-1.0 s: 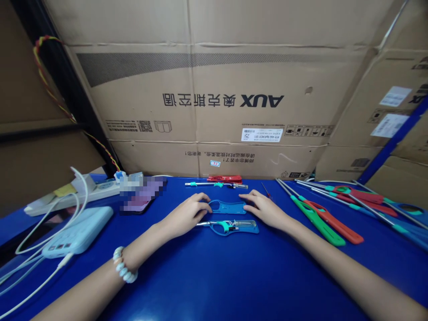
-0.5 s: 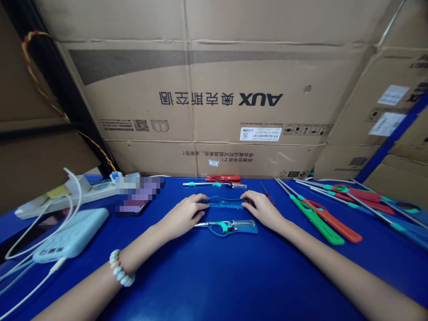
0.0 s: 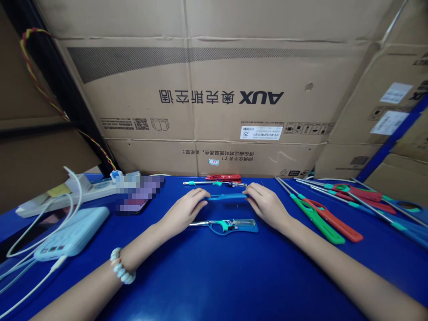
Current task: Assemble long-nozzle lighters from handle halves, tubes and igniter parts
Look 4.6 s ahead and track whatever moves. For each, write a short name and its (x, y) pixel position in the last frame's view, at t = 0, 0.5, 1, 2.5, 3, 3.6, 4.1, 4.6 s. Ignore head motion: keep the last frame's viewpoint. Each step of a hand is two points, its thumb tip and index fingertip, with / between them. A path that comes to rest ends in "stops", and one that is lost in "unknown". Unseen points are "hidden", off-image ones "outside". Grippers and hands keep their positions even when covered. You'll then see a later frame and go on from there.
blue handle cover half: (226, 197) (229, 208) (233, 219) (232, 223) (232, 225) (230, 222) (227, 214) (226, 211)
blue long-nozzle lighter body: (229, 226) (229, 226) (229, 228) (226, 227) (226, 227) (224, 223) (221, 213) (220, 210)
left hand: (207, 201)/(211, 201) (212, 207)/(214, 213) (211, 219)/(218, 216) (210, 221)/(211, 223) (209, 223)/(211, 224) (209, 222)/(209, 223) (209, 216)/(210, 216) (207, 210)/(207, 211)
right hand: (248, 196)/(244, 199) (240, 211)/(234, 204) (243, 224)/(240, 216) (242, 232)/(240, 222) (242, 234)/(240, 224) (238, 231)/(239, 221) (236, 218)/(236, 218) (235, 213)/(234, 213)

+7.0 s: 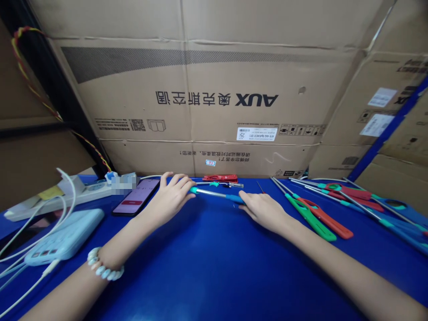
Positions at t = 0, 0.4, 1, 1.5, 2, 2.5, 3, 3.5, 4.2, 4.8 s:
blue handle cover half: (237, 200) (224, 219) (225, 220) (224, 223) (223, 217) (224, 208) (224, 213) (226, 212) (226, 227) (306, 219)
blue long-nozzle lighter body: (228, 197) (222, 219) (222, 219) (222, 223) (219, 216) (216, 206) (216, 212) (217, 211) (222, 226) (300, 211)
left hand: (194, 191)/(195, 187) (216, 215)/(210, 221) (215, 216)/(213, 217) (218, 222)/(212, 226) (215, 216)/(206, 220) (206, 206)/(198, 209) (209, 208)/(206, 210) (210, 210)/(205, 211) (218, 220)/(220, 221) (210, 206)/(217, 201)
right hand: (242, 206)/(243, 203) (237, 218)/(234, 217) (233, 226)/(229, 219) (238, 222)/(232, 223) (233, 222)/(234, 218) (233, 217)/(241, 214) (229, 221)/(234, 220) (235, 222)/(239, 219) (223, 233)/(222, 231) (278, 193)/(281, 194)

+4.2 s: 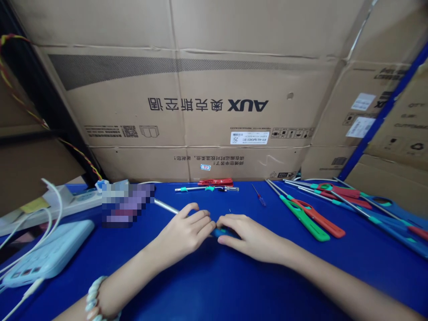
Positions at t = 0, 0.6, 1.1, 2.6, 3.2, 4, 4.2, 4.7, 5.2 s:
blue handle cover half: (221, 233) (300, 220) (298, 226) (301, 226) (301, 226) (301, 226) (303, 228) (246, 225) (233, 239)
blue long-nozzle lighter body: (217, 232) (293, 213) (292, 219) (292, 216) (292, 216) (292, 216) (295, 219) (239, 222) (218, 238)
left hand: (212, 227)/(215, 227) (204, 212)/(212, 207) (200, 210)/(207, 207) (216, 185)/(218, 179) (219, 188)/(222, 185) (207, 215)/(215, 209) (206, 212)/(214, 207) (215, 226)/(221, 217) (194, 237)/(192, 242)
right hand: (218, 240)/(217, 237) (272, 195)/(275, 196) (277, 207)/(280, 203) (237, 205)/(232, 206) (234, 209)/(230, 210) (281, 203)/(283, 203) (275, 204)/(280, 202) (242, 225)/(242, 223) (242, 209)/(240, 213)

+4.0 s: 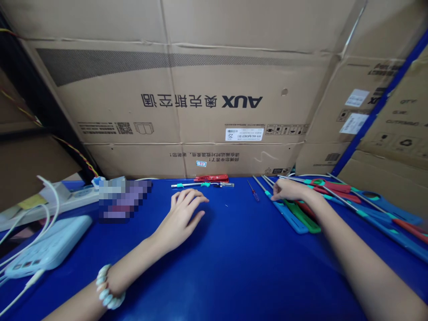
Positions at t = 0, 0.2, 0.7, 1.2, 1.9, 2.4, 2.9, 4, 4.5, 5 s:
blue handle cover half: (292, 219) (293, 221) (238, 219) (225, 232) (218, 231) (218, 232) (211, 223) (214, 227) stops
blue long-nozzle lighter body: (284, 211) (286, 213) (231, 216) (211, 232) (210, 232) (211, 233) (204, 225) (208, 228) stops
small red-handled screwdriver: (255, 193) (255, 193) (255, 193) (255, 193) (255, 193) (255, 193) (255, 193) (255, 193) (260, 184) (266, 174)
tiny silver screw: (226, 205) (226, 205) (226, 205) (226, 205) hidden hidden (218, 216) (219, 220) hidden hidden
left hand: (201, 209)/(209, 204) (199, 207)/(207, 202) (208, 220)/(214, 211) (189, 230)/(186, 235) (211, 236)/(216, 221) (207, 240)/(217, 231) (204, 229)/(211, 220) (207, 231)/(215, 222) (206, 231)/(216, 220) (206, 233)/(221, 225)
right hand: (274, 198)/(276, 198) (268, 199)/(273, 197) (235, 219)/(235, 217) (235, 204)/(233, 207) (229, 207)/(226, 209) (229, 202)/(227, 207) (219, 211)/(220, 219) (218, 221)/(221, 219) (235, 195)/(240, 197) (260, 176)/(265, 176)

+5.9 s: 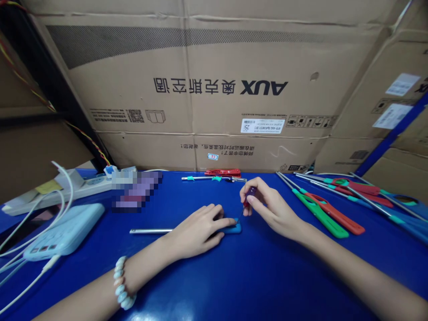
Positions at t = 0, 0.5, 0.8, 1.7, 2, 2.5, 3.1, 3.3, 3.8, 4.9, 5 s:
blue handle cover half: (233, 229) (235, 230) (236, 230) (237, 231) (238, 232) (239, 234) stops
blue long-nozzle lighter body: (226, 230) (227, 232) (228, 232) (229, 233) (230, 234) stops
small red-handled screwdriver: (249, 196) (250, 197) (249, 198) (246, 202) (249, 202) (250, 205) stops
right hand: (248, 195)/(245, 198) (247, 198)/(244, 200) (246, 200)/(242, 199) (247, 203)/(235, 196) (247, 200)/(237, 194) (246, 204)/(241, 199) (248, 201)/(237, 197) (245, 205)/(237, 198) (249, 204)/(231, 193) (249, 205)/(234, 196) (250, 206)/(235, 200)

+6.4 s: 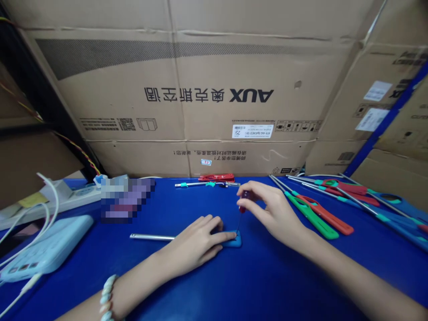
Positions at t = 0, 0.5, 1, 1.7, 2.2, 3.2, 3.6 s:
blue handle cover half: (233, 240) (212, 230) (282, 244) (306, 226) (298, 214) hidden hidden
blue long-nozzle lighter body: (227, 243) (206, 233) (261, 214) (303, 219) (291, 199) stops
small red-handled screwdriver: (243, 202) (254, 227) (287, 201) (272, 188) (264, 181) hidden hidden
left hand: (221, 244)/(239, 237) (199, 211)/(210, 209) (200, 216)/(213, 214) (200, 215)/(213, 214) (201, 217)/(215, 216) (201, 209)/(211, 201) (211, 183)/(210, 177)
right hand: (239, 199)/(240, 201) (207, 259)/(201, 233) (248, 207)/(251, 208) (277, 197)/(279, 191) (245, 202)/(242, 205) (252, 193)/(243, 192) (231, 185)/(230, 175)

